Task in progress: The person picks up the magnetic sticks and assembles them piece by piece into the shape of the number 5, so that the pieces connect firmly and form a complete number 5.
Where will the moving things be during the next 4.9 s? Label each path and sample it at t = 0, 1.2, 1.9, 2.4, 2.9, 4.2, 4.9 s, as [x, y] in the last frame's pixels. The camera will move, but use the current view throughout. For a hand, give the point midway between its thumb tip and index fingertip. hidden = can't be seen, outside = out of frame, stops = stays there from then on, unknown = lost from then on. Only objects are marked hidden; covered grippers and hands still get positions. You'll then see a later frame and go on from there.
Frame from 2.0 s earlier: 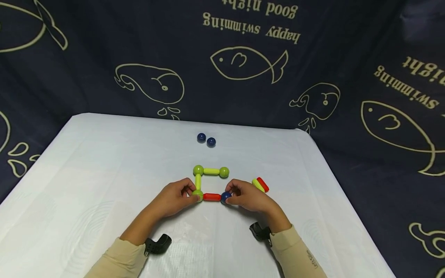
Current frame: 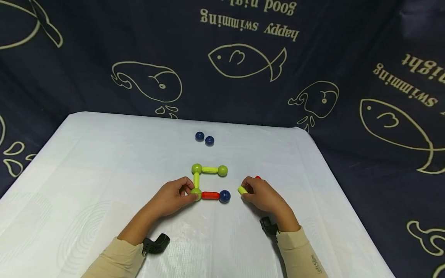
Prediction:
lime green magnetic stick: [243, 192] [232, 200] [228, 209] stops
right hand: [243, 194] [231, 198] [225, 200] [223, 199] [222, 197] [225, 195] [225, 195]

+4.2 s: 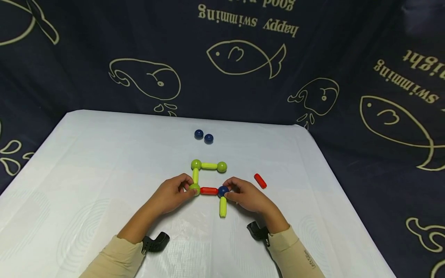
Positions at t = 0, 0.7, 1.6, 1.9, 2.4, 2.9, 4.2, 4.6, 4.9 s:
left hand: [194, 190] [193, 188] [194, 165] [199, 157] [204, 148] [211, 141] [214, 138] [215, 145] [215, 146]

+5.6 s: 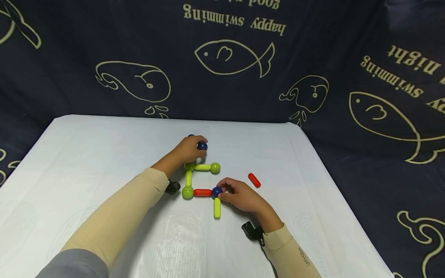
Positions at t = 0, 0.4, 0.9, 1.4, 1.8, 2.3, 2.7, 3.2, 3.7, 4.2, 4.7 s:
dark blue magnetic ball: [202, 147] [196, 153] [192, 171] [196, 190] [203, 205] [206, 217] [209, 222] [212, 224] [218, 223] stops
left hand: [206, 147] [200, 153] [195, 173] [199, 193] [206, 208] [209, 221] [211, 226] [215, 226] [214, 227] [203, 211] [186, 193]

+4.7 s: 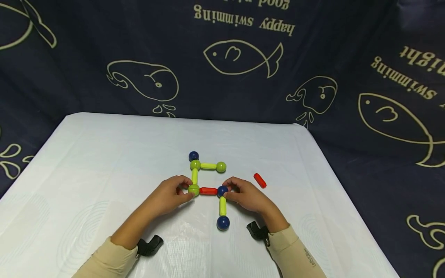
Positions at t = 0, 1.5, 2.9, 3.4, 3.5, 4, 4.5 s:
red magnetic stick: [260, 181] [259, 178] [212, 203] [206, 211] [206, 212] [206, 217] [206, 217]
right hand: [223, 193] [259, 180] [213, 206] [207, 213] [207, 214] [206, 218] [207, 219]

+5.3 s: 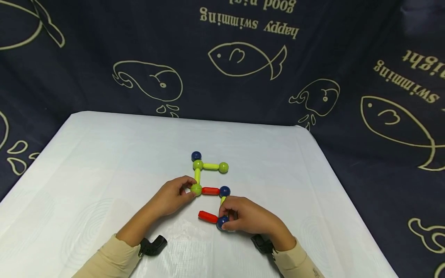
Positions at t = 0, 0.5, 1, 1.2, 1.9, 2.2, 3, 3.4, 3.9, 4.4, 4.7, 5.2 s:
dark blue magnetic ball: [196, 156] [196, 156] [196, 156] [196, 156] [196, 156] [196, 156] [195, 155] [190, 158] [189, 177] [189, 208] [191, 214] hidden
left hand: [195, 190] [195, 190] [195, 190] [196, 190] [193, 185] [190, 166] [197, 154] [191, 156] [191, 178] [192, 209] [195, 217] unknown

